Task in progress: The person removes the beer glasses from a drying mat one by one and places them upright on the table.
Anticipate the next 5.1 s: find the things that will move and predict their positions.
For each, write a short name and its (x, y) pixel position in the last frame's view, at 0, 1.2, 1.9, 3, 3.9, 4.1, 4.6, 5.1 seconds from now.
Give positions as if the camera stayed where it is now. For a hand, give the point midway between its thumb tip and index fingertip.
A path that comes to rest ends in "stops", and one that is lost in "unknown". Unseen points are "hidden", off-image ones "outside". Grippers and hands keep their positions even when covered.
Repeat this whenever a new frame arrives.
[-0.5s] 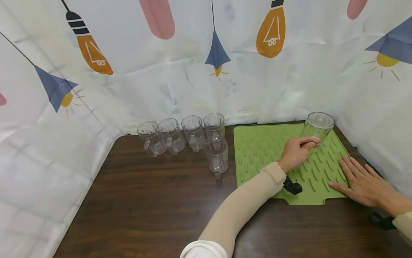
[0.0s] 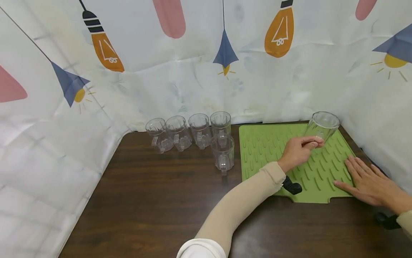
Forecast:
clear glass beer mug: (320, 130) (310, 136) (302, 142) (287, 148) (277, 152) (277, 151) (273, 145) (273, 142)
left hand: (318, 143) (305, 150) (296, 156) (278, 164) (266, 167) (265, 166) (260, 161) (257, 162)
right hand: (339, 172) (340, 171) (340, 171) (340, 170) (322, 143) (321, 139) (317, 139) (310, 141)

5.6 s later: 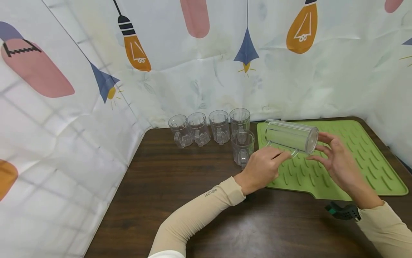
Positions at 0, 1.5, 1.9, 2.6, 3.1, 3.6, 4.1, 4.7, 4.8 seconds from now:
left hand: (280, 156) (283, 162) (284, 161) (275, 148) (265, 142) (263, 144) stops
right hand: (320, 136) (304, 144) (305, 144) (314, 140) (315, 138) (310, 138) (305, 138) (303, 137) (303, 137)

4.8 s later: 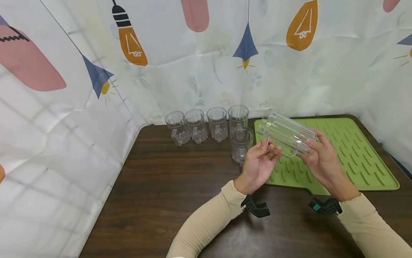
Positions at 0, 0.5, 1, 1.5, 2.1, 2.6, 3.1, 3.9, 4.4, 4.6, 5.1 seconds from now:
clear glass beer mug: (287, 133) (288, 131) (281, 125) (265, 123) (248, 116) (227, 117) (211, 121) (206, 131) (210, 140) (211, 140) (215, 143)
left hand: (263, 142) (264, 142) (261, 140) (250, 136) (239, 133) (220, 133) (205, 136) (201, 145) (204, 151) (206, 152) (209, 155)
right hand: (303, 134) (311, 129) (334, 130) (347, 137) (358, 148) (358, 157) (353, 166) unknown

